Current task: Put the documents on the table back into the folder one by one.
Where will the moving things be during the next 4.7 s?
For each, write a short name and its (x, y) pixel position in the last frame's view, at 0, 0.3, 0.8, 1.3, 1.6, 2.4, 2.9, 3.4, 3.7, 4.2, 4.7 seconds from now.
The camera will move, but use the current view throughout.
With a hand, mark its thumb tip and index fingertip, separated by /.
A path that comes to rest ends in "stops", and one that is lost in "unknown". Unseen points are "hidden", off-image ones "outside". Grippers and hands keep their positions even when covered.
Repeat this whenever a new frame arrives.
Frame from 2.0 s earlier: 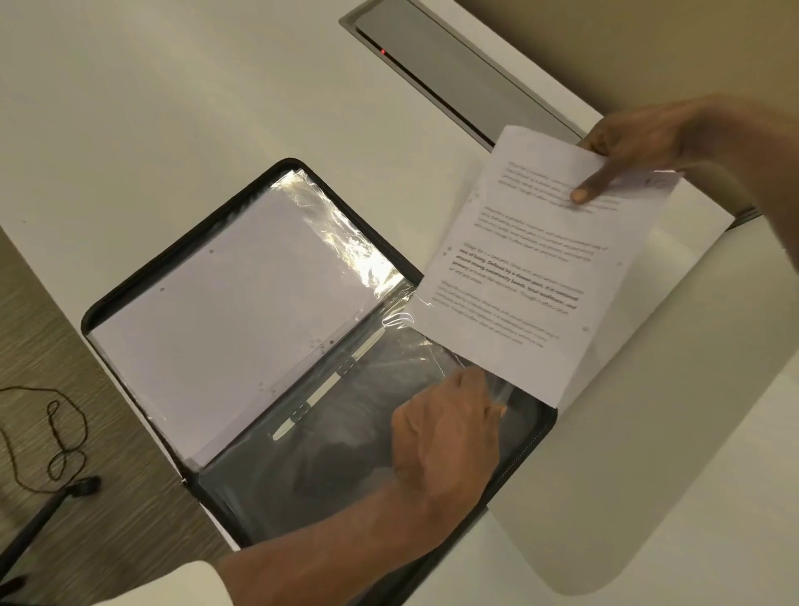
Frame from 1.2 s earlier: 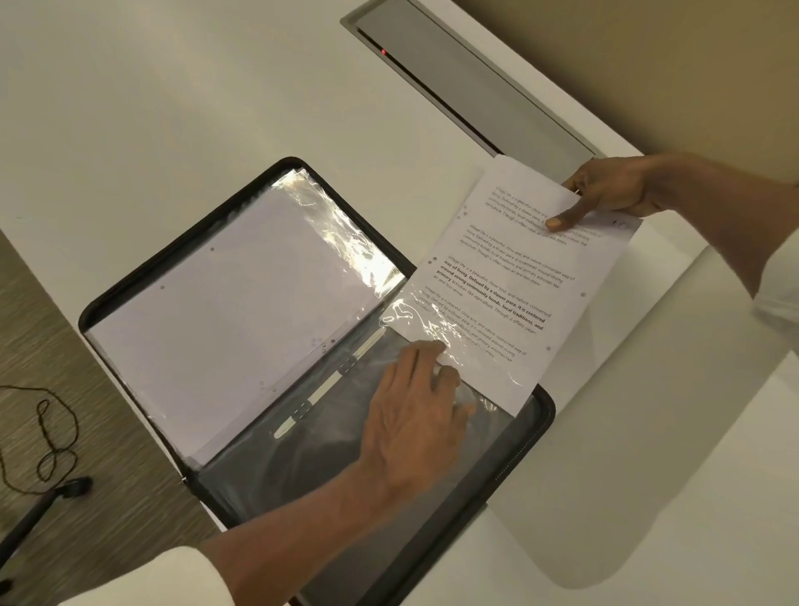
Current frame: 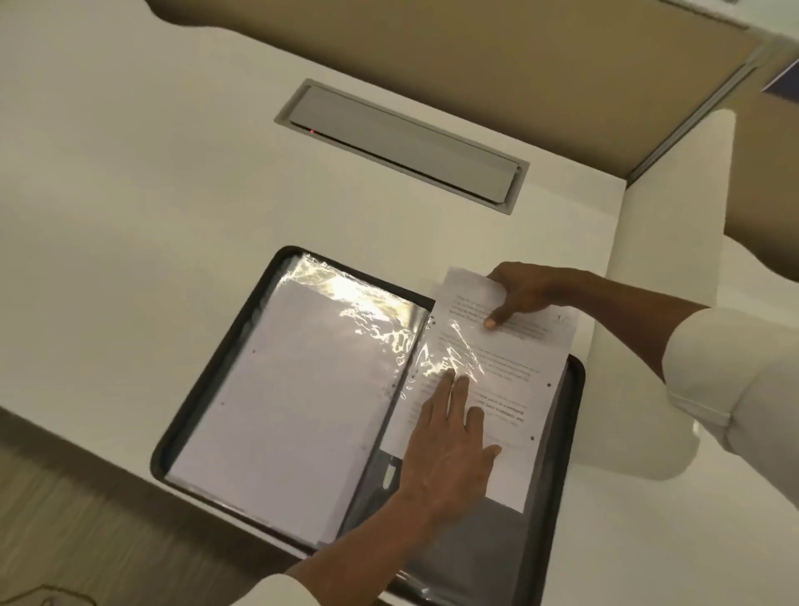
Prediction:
printed white paper sheet: (484, 382) (479, 392) (478, 397) (477, 407) (473, 410) (472, 424) (466, 433) (465, 435) (456, 450) (455, 470) (455, 473)
left hand: (494, 452)/(470, 417) (456, 442)/(444, 413) (449, 291)/(447, 266) (439, 298)/(445, 292) (457, 294)/(449, 292) (434, 305)/(437, 307) (436, 314)/(436, 311) (439, 317)/(436, 309) (432, 335)/(431, 319) (418, 436)/(411, 365) (413, 452)/(404, 376)
right hand: (481, 327)/(483, 309) (473, 337)/(479, 314) (484, 319)/(490, 298) (528, 327)/(541, 317) (556, 336)/(564, 323) (546, 343)/(533, 332) (555, 351)/(533, 351) (466, 357)/(479, 328) (467, 354)/(472, 338) (476, 375)/(482, 358) (476, 374)/(484, 359)

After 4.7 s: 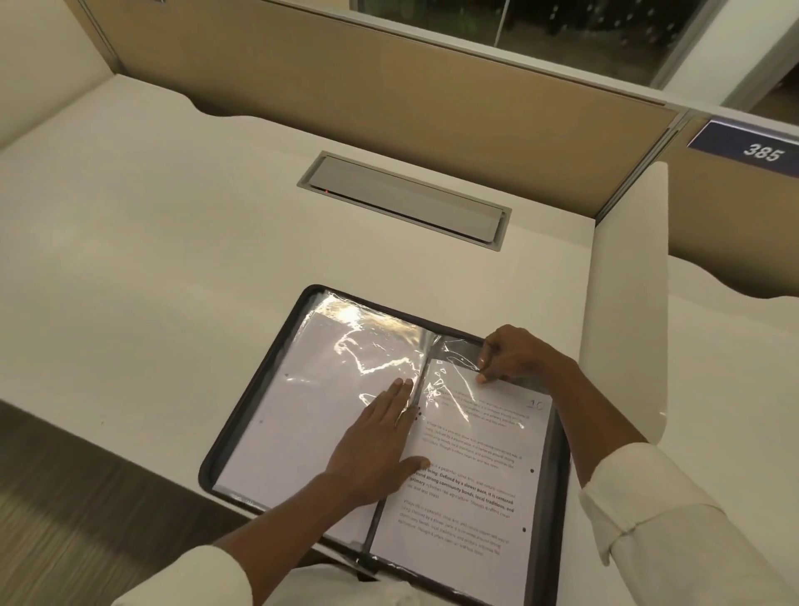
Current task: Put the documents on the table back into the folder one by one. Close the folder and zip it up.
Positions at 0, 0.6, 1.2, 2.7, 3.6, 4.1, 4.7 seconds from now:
left hand: (431, 453)/(419, 388) (328, 413)/(281, 394) (313, 393)/(275, 392) (426, 527)/(440, 419) (424, 532)/(446, 425) (307, 411)/(270, 382) (283, 358)/(264, 369)
right hand: (481, 385)/(487, 372) (497, 404)/(529, 367) (431, 440)/(460, 407) (493, 493)/(521, 450) (497, 456)/(544, 432) (515, 492)/(539, 469) (523, 490)/(553, 477)

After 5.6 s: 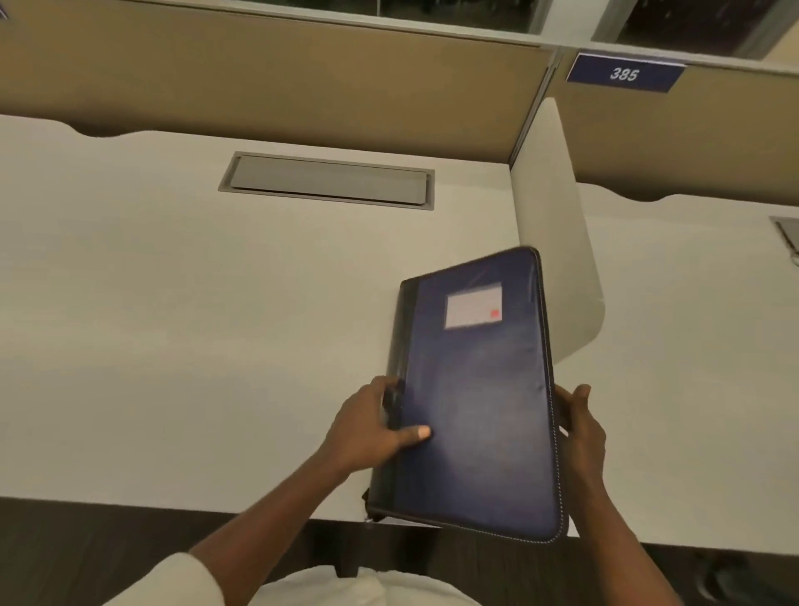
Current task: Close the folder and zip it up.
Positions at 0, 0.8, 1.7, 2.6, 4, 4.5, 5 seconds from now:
navy blue zippered document folder: (468, 397) (402, 381) (308, 313) (299, 309) stops
left hand: (433, 425)/(402, 380) (365, 412)/(333, 352) (275, 352)/(251, 300) (289, 373)/(284, 302) (291, 393)/(285, 303) (217, 399)/(219, 377) (205, 411)/(207, 410)
right hand: (586, 389)/(552, 388) (468, 396)/(482, 369) (381, 323)/(388, 304) (201, 412)/(238, 417) (219, 412)/(239, 403) (219, 423)/(231, 421) (218, 417)/(235, 414)

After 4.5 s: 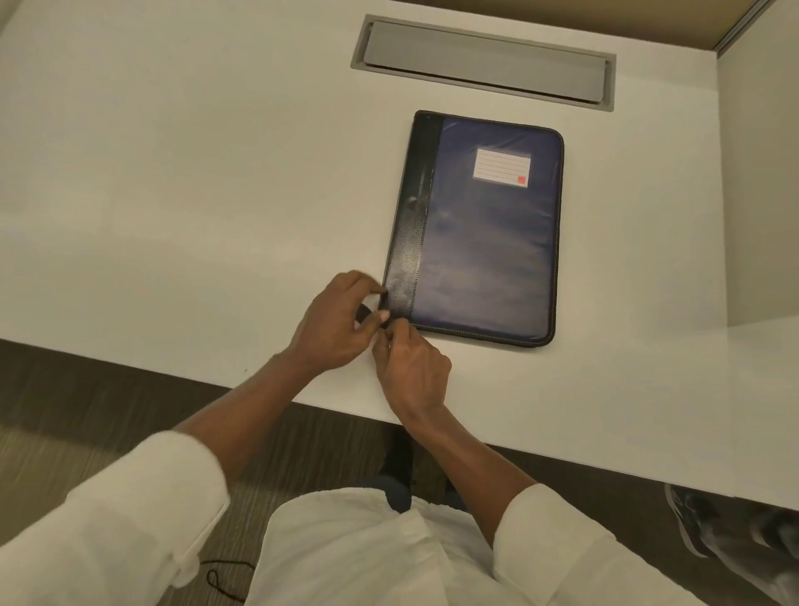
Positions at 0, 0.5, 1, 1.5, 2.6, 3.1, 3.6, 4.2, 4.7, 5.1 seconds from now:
left hand: (383, 314)/(382, 291) (367, 324)/(367, 323) (360, 321)/(362, 318) (416, 315)/(422, 265) (433, 325)/(441, 270) (434, 325)/(442, 270) (454, 332)/(444, 270) (475, 337)/(466, 270) (480, 337)/(466, 269) (525, 349)/(513, 283)
right hand: (378, 338)/(391, 337) (380, 331)/(392, 330) (420, 338)/(430, 344) (425, 335)/(440, 338) (453, 344)/(468, 349) (475, 345)/(486, 354) (489, 346)/(497, 357) (507, 353)/(513, 365) (536, 355)/(538, 363) (539, 355)/(545, 356)

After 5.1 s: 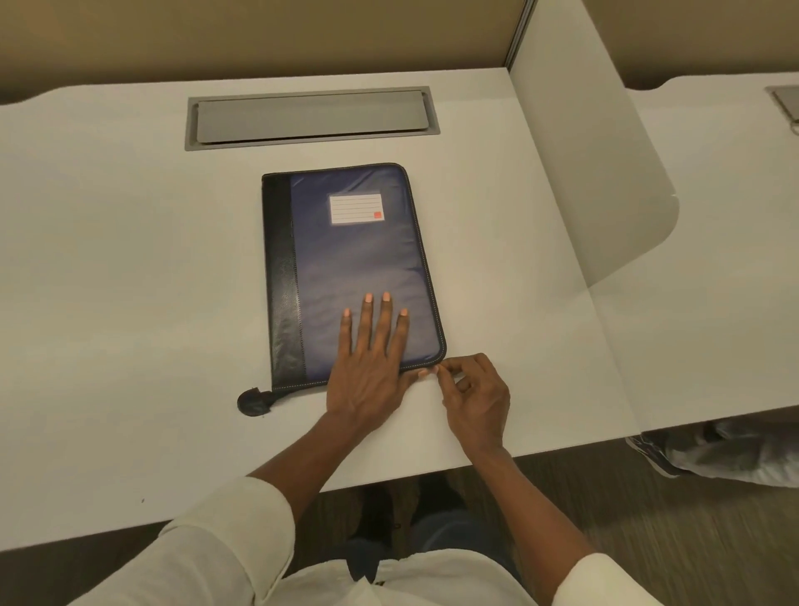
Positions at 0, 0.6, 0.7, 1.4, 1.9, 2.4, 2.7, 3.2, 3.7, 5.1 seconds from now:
left hand: (427, 369)/(398, 310) (413, 362)/(398, 312) (416, 362)/(398, 311) (447, 353)/(396, 307) (443, 350)/(395, 307) (442, 351)/(394, 306) (443, 353)/(394, 304) (431, 244)/(378, 237) (423, 211)/(361, 167) (418, 194)/(364, 168)
right hand: (443, 369)/(449, 368) (452, 346)/(455, 345) (452, 338)/(454, 338) (449, 325)/(453, 326) (445, 320)/(451, 321) (442, 302)/(446, 302) (437, 280)/(441, 281) (435, 274)/(437, 274) (435, 271)/(436, 274) (424, 221)/(428, 221)

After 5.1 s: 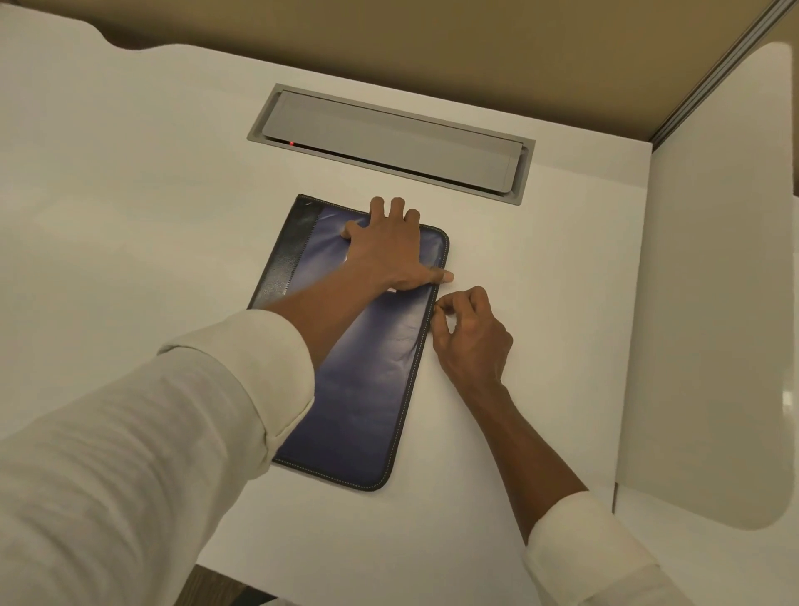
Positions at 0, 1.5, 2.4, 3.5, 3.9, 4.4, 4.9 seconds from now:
left hand: (450, 275)/(407, 220) (351, 225)/(276, 216) stops
right hand: (443, 310)/(447, 311) (461, 247)/(460, 249) (442, 224)/(435, 223) (424, 220)/(419, 220) (405, 219)/(403, 215) (382, 213)/(379, 211) (381, 213)/(380, 211)

